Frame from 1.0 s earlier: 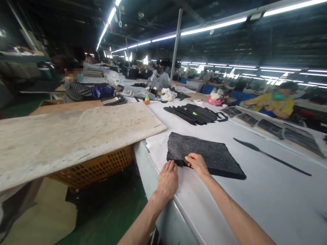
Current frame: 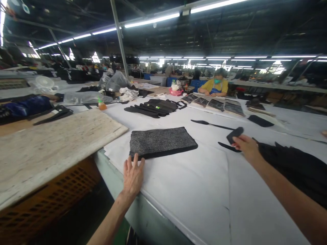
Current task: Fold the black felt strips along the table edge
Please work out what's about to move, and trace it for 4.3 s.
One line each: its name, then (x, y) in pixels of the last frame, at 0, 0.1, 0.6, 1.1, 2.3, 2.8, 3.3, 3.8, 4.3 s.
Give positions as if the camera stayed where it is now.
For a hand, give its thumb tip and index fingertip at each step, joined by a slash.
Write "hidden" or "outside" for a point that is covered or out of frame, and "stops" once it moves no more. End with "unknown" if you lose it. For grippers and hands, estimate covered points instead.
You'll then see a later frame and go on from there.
black felt strip: (234, 144) (222, 145) (187, 173) (187, 174) (186, 174) (187, 174) (188, 176) (176, 177) (171, 179)
left hand: (137, 167)/(143, 159) (141, 169)/(147, 162) (154, 180)/(154, 180) (147, 192)/(152, 177) (146, 197)/(151, 196) (146, 195)/(152, 194) (129, 202)/(139, 194) (137, 189)/(137, 198) (131, 198)/(131, 208)
right hand: (232, 138)/(236, 140) (214, 148)/(216, 152) (165, 192)/(161, 191) (162, 183)/(157, 183) (161, 186)/(160, 190) (160, 188)/(159, 190) (166, 186)/(159, 188) (148, 191)/(146, 193) (157, 185)/(155, 189)

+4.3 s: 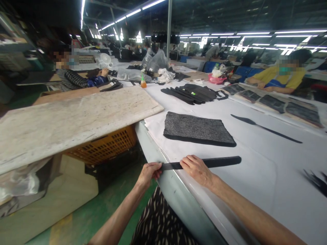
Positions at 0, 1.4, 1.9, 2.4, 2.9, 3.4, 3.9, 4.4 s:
black felt strip: (200, 163) (181, 167) (174, 169) (179, 172) (184, 170) (172, 169) (170, 171) (162, 175)
left hand: (162, 164)/(161, 172) (169, 172)/(168, 177) (168, 172)/(166, 174) (162, 172)/(158, 177) (165, 171)/(161, 178) (156, 173)/(152, 179) (154, 174)/(149, 181) (149, 177)/(144, 183)
right hand: (186, 163)/(183, 166) (197, 166)/(188, 166) unknown

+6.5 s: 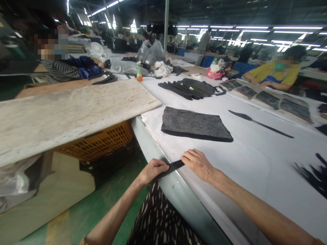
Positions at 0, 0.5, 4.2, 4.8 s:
black felt strip: (166, 171) (162, 172) outside hidden
right hand: (188, 160)/(187, 164) (182, 159)/(182, 164) outside (241, 158)/(236, 154)

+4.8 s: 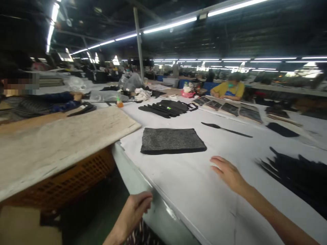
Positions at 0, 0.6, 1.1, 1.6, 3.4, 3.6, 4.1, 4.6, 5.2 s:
black felt strip: hidden (174, 153) (177, 155) (176, 155) (238, 145) (219, 153) (189, 168) (190, 167) (187, 168)
left hand: (152, 197)/(153, 204) (146, 184)/(151, 187) (151, 172)/(156, 172) (151, 167)/(154, 163) (153, 160)/(160, 153) (151, 161)/(160, 153) (162, 173)/(162, 169) (154, 180)/(161, 165) (151, 176)/(155, 177)
right hand: (213, 166)/(209, 162) (153, 157)/(151, 158) (156, 152)/(155, 156) (157, 156)/(155, 161) (234, 141)/(236, 144) (209, 151)/(209, 153) (174, 180)/(169, 182) (170, 175)/(164, 171) (163, 174)/(162, 177)

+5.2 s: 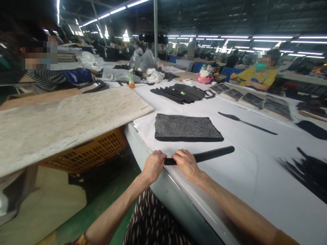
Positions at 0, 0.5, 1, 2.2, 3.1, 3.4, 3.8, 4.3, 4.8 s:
black felt strip: (200, 157) (201, 157) (202, 157) (195, 157) (179, 165) (169, 167) (167, 167) (161, 169) (159, 171)
left hand: (163, 158)/(167, 160) (162, 163)/(167, 165) (165, 167)/(168, 167) (157, 160)/(156, 169) (142, 169)/(140, 177) (138, 172)/(135, 180) (138, 175)/(135, 181) (142, 166)/(143, 167) (159, 169)/(157, 174)
right hand: (175, 158)/(174, 161) (176, 161)/(175, 164) (177, 163)/(176, 164) (166, 163)/(165, 164) (182, 162)/(180, 165) (175, 163)/(174, 167) (175, 163)/(174, 167) (169, 165)/(169, 169) (182, 161)/(181, 164)

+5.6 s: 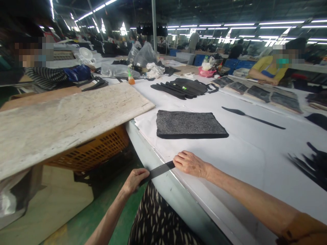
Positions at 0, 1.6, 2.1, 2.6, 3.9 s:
black felt strip: (154, 173) (222, 146) outside hidden hidden
right hand: (178, 160)/(179, 164) (247, 148)/(250, 152) outside (249, 147)/(244, 146) (169, 135)/(166, 136)

